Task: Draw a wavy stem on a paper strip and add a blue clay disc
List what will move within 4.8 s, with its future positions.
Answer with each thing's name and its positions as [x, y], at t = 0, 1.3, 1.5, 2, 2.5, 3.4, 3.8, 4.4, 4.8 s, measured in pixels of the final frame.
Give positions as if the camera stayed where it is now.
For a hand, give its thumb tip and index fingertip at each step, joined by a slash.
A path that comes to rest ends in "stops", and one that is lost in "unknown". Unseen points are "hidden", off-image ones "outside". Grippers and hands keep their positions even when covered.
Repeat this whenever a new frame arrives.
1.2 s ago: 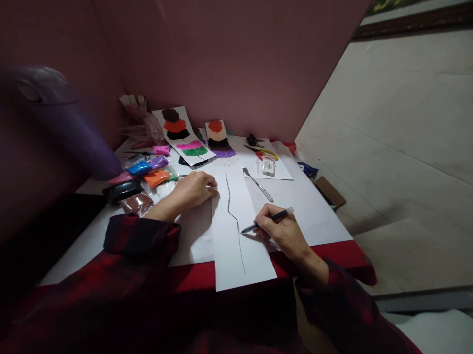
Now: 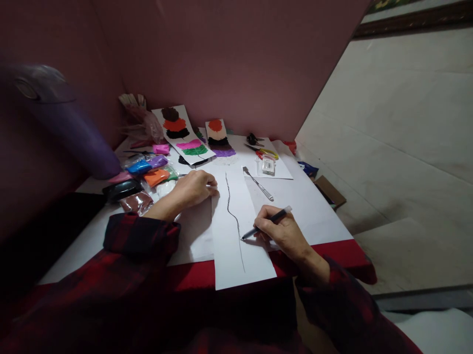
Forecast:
black marker pen: [267, 223] [267, 222] [267, 227] [267, 227] [268, 226] [268, 231] [276, 243] [276, 250] [276, 250]
right hand: [255, 219]/[262, 229] [255, 219]/[262, 229] [256, 222]/[262, 233] [256, 223]/[262, 233] [256, 222]/[262, 231] [257, 228]/[262, 238] [263, 233]/[267, 249] [262, 238]/[265, 252] [260, 240]/[264, 254]

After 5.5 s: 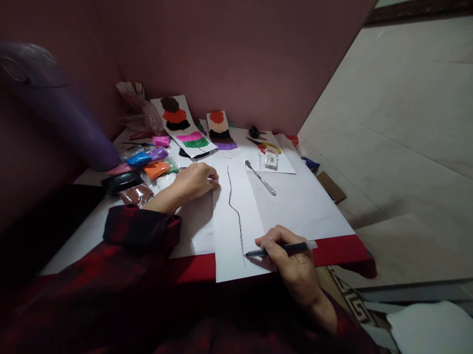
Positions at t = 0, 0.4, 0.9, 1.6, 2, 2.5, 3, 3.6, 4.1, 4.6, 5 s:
right hand: [263, 236]/[265, 254] [263, 237]/[267, 254] [265, 238]/[269, 256] [266, 241]/[272, 261] [262, 240]/[265, 253] [263, 238]/[264, 251] [265, 237]/[265, 253] [264, 237]/[266, 250] [264, 240]/[265, 255] [269, 241]/[273, 260] [270, 243]/[275, 264]

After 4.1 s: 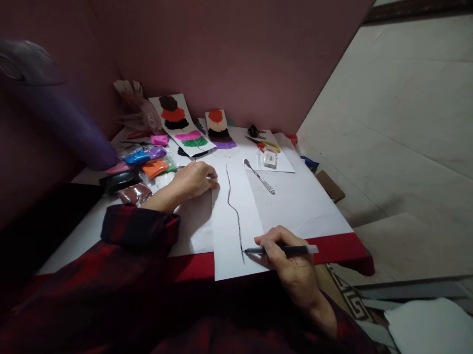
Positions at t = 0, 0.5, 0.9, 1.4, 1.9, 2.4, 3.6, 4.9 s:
black marker pen: [280, 250] [283, 254] [283, 255] [284, 254] [298, 247] [263, 143] [255, 161] [253, 172]
left hand: [217, 183]/[216, 181] [217, 183]/[215, 180] [216, 184]/[216, 180] [215, 183]/[216, 179] [215, 184]/[215, 180] [218, 154]/[219, 165] [230, 162]/[228, 175] [231, 162]/[228, 172]
right hand: [262, 238]/[264, 253] [268, 240]/[271, 258] [268, 242]/[273, 262] [268, 242]/[273, 262] [284, 232]/[289, 254] [253, 136]/[252, 141] [255, 151]/[246, 155] [244, 164]/[237, 164]

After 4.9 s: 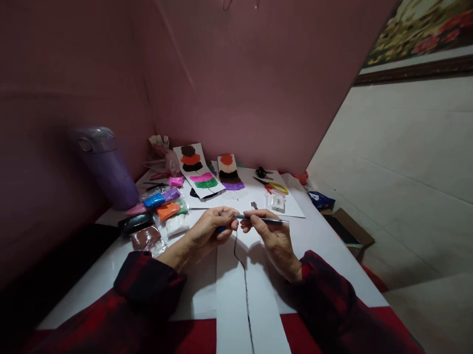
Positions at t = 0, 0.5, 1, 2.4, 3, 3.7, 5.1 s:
black marker pen: [262, 219] [253, 208] [160, 188] [151, 187] stops
blue clay piece: [220, 230] [217, 221] hidden hidden [230, 217] [229, 215] [234, 213]
left hand: [239, 213]/[237, 222] [232, 200]/[230, 203] [179, 185]/[174, 182] [236, 217]/[236, 209] [241, 216]/[235, 216] [239, 216]/[232, 212] [236, 208]/[236, 215]
right hand: [251, 216]/[245, 215] [248, 214]/[246, 205] [255, 208]/[251, 210] [256, 219]/[248, 214] [245, 214]/[239, 211] [237, 220]/[232, 211] [239, 218]/[236, 212]

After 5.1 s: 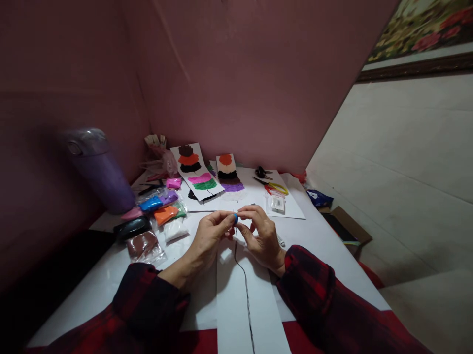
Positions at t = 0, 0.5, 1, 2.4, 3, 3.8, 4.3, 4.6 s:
blue clay piece: [235, 218] [234, 219] [237, 221] [238, 199] [234, 209] [232, 213] stops
left hand: [236, 213]/[237, 220] [236, 212]/[235, 224] [238, 213]/[237, 226] [222, 230]/[230, 231] [224, 228]/[230, 230] stops
right hand: [240, 223]/[236, 217] [239, 224]/[234, 213] [239, 224]/[236, 219] [238, 196]/[239, 196] [237, 208]/[234, 207] [235, 211]/[230, 210] [247, 219]/[229, 211] [242, 218]/[228, 213]

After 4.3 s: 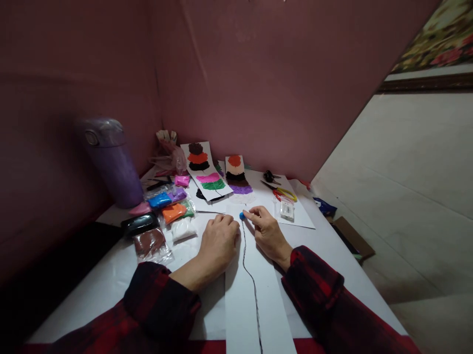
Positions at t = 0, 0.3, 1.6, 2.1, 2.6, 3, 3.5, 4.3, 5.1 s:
white paper strip with a wavy line: [251, 276] [251, 276] [251, 276] [251, 276] [251, 276] [251, 276] [251, 276] [258, 295] [257, 289]
metal fork with white handle: [295, 249] [295, 249] [295, 249] [295, 249] [279, 230] [283, 218] [309, 206] [304, 200] [279, 203]
left hand: [234, 231]/[238, 234] [235, 230]/[238, 234] [234, 232]/[237, 235] [233, 232]/[238, 236] [232, 232]/[238, 234] [233, 232]/[238, 235] [239, 235]/[241, 243] [258, 257]/[247, 254] [265, 260]/[252, 253]
right hand: [256, 223]/[239, 213] [251, 222]/[237, 216] [247, 221]/[237, 220] [277, 202]/[273, 205] [278, 226]/[272, 223] [282, 210]/[273, 202] [285, 197]/[280, 197] [264, 195]/[271, 197] [257, 207]/[260, 209]

